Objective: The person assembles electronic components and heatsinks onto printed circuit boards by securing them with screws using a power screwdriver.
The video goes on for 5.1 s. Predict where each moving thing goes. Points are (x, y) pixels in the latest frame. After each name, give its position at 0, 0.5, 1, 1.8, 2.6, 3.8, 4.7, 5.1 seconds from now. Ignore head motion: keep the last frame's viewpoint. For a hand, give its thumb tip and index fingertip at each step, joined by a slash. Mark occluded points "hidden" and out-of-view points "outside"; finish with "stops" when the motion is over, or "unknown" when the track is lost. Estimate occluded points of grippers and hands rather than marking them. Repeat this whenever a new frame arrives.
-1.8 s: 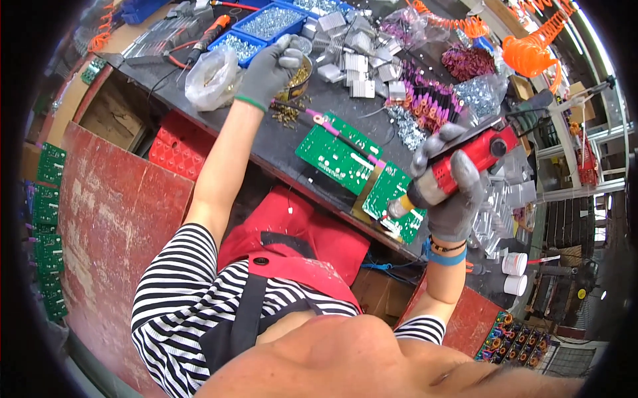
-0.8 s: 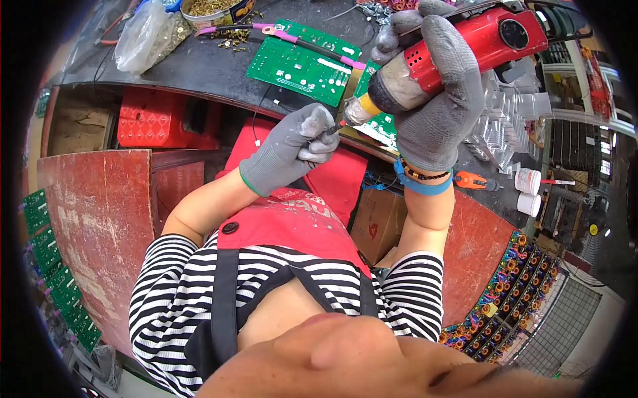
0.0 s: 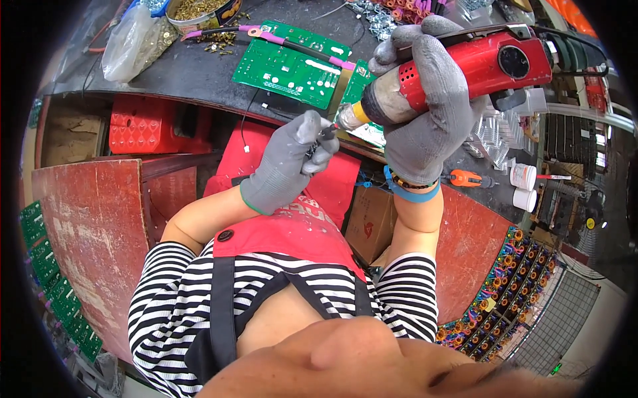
red power screwdriver: (449, 78) (406, 8) (396, 17) (406, 27) (406, 75) (402, 34) (374, 7) (402, 30)
handful of small silver screws: (312, 149) hidden hidden hidden hidden (273, 150) hidden hidden
left hand: (313, 116)/(321, 136) (258, 119)/(266, 119) (228, 83)/(235, 78) (224, 87)/(233, 79) (287, 127)/(307, 139) (271, 126)/(291, 126) (236, 81)/(242, 75) (237, 101)/(251, 102)
right hand: (426, 52)/(422, 23) outside outside (392, 4)/outside (351, 75)/(346, 50) outside outside (432, 0)/outside

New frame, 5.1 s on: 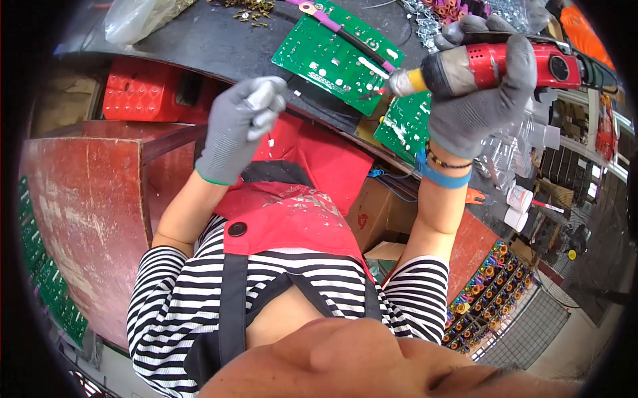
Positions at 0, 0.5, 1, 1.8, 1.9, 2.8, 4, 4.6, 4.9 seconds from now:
red power screwdriver: (483, 68) (493, 137) (497, 148) (493, 158) (495, 157) (482, 20) (500, 46) (511, 67) (496, 32)
handful of small silver screws: hidden hidden hidden hidden hidden (235, 87) (312, 93) (333, 99) (271, 99)
left hand: (266, 85)/(280, 87) (323, 134)/(333, 144) (331, 136)/(348, 144) (332, 133)/(349, 134) (333, 132)/(349, 138) (255, 77)/(260, 69) (345, 90)/(353, 84) (362, 102)/(371, 102) (295, 94)/(299, 77)
right hand: (526, 56)/(493, 19) (517, 116)/(508, 99) (454, 124)/(449, 121) (496, 151)/(499, 89) (502, 152)/(503, 87) outside (531, 12)/(518, 1) (540, 40)/(522, 17) (511, 5)/outside

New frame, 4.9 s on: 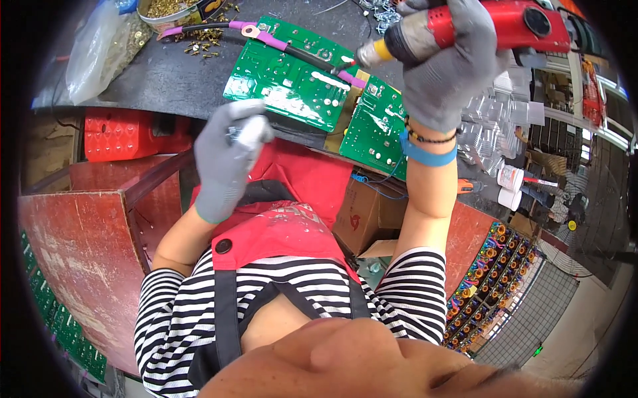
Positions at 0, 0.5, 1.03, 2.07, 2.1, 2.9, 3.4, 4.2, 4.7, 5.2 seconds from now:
red power screwdriver: (461, 26) (433, 9) (428, 9) (456, 96) (455, 104) (473, 131) (468, 132) (481, 144) (479, 154) (474, 124)
handful of small silver screws: (235, 131) hidden hidden hidden hidden hidden hidden hidden hidden (297, 158)
left hand: (258, 122)/(259, 103) (220, 103)/(226, 94) (221, 102)/(229, 90) (284, 142)/(296, 152) (285, 146)/(296, 156) (303, 130)/(324, 149) (313, 141)/(324, 147) (312, 136)/(325, 143) (310, 132)/(324, 142) (299, 128)/(314, 127)
right hand: outside outside outside (421, 87)/(439, 79) (423, 97)/(441, 87) (488, 94)/(471, 78) (481, 105)/(479, 70) (501, 116)/(496, 79) (493, 131)/(495, 88) (491, 92)/(488, 59)

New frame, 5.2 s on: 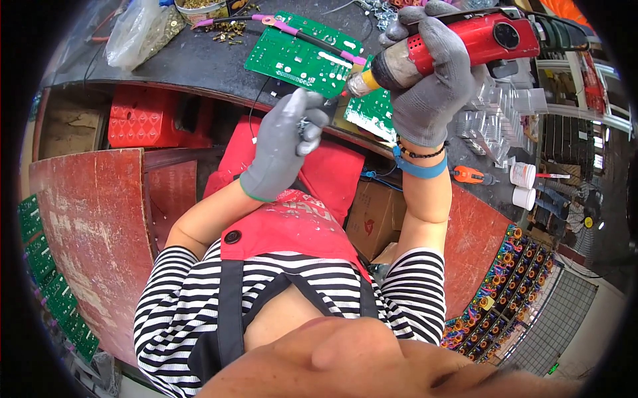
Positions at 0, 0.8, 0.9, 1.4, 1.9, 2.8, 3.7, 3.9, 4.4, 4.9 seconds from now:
red power screwdriver: (441, 50) outside outside outside outside (471, 105) (484, 99) (480, 98) (476, 102) (478, 117)
left hand: (305, 96)/(320, 99) (237, 75)/(242, 75) (237, 73)/(243, 73) (245, 69)/(252, 69) (236, 85)/(241, 83) (341, 128)/(351, 154) (324, 120)/(329, 127) (333, 112)/(338, 120) (328, 112)/(333, 122) (310, 162)/(315, 160)
right hand: (440, 16)/(437, 1) outside outside outside outside (460, 74)/(472, 50) (484, 76)/(493, 73) (474, 73)/(485, 69) (464, 80)/(482, 73) (487, 91)/(486, 63)

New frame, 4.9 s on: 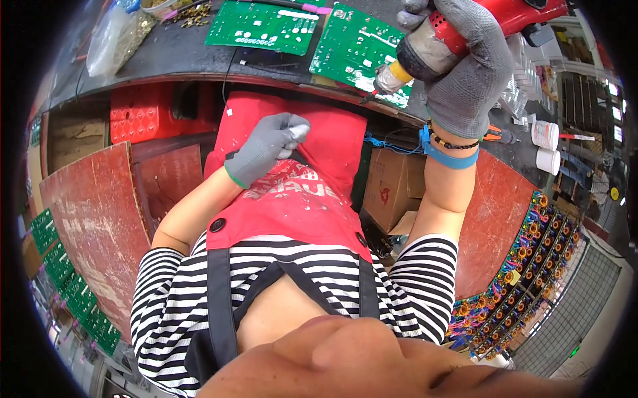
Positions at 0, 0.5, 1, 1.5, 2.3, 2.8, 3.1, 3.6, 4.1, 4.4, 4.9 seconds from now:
red power screwdriver: (461, 30) (463, 46) (457, 56) (462, 52) (460, 53) (461, 60) (461, 61) (461, 64) (465, 72) (461, 68) (492, 50)
handful of small silver screws: hidden (292, 126) hidden hidden hidden hidden hidden hidden hidden (313, 117) hidden
left hand: (297, 127)/(305, 124) (311, 127)/(318, 124) (325, 120)/(332, 136) (322, 119)/(340, 120) (322, 129)/(341, 121) (326, 128)/(337, 115) (327, 121)/(337, 111) (333, 117)/(341, 109) (333, 118)/(344, 110) (335, 114)/(341, 101) (301, 78)/(309, 75)
right hand: outside (445, 4)/outside (427, 25)/outside (423, 33)/(420, 20) (422, 34)/(413, 19) (406, 46)/(398, 37) (393, 60)/(386, 44) (396, 69)/(391, 44) (422, 48)/(406, 37) (423, 40)/(445, 10) (481, 8)/(494, 7)

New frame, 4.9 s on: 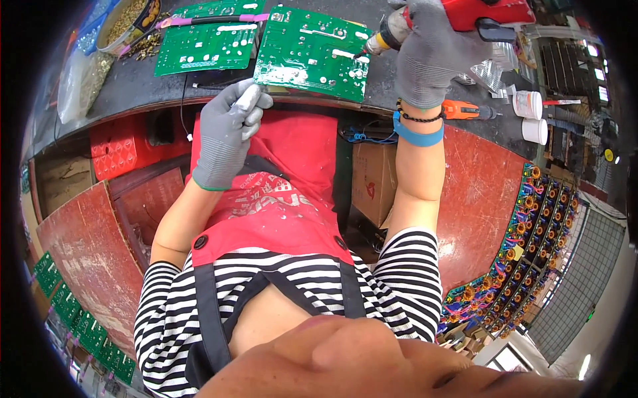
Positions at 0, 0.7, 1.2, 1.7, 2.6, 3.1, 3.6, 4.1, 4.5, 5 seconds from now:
red power screwdriver: (444, 18) (434, 19) (441, 14) (380, 33) outside outside outside outside (382, 4) (368, 6)
handful of small silver screws: hidden hidden (249, 121) hidden hidden hidden hidden (236, 126) hidden hidden
left hand: (252, 89)/(262, 83) (251, 87)/(262, 88) (267, 112)/(277, 101) (289, 117)/(300, 137) (271, 116)/(283, 104) (247, 96)/(261, 99) (255, 91)/(266, 92) (244, 100)/(257, 96) (267, 106)/(275, 109) (258, 95)/(285, 111)

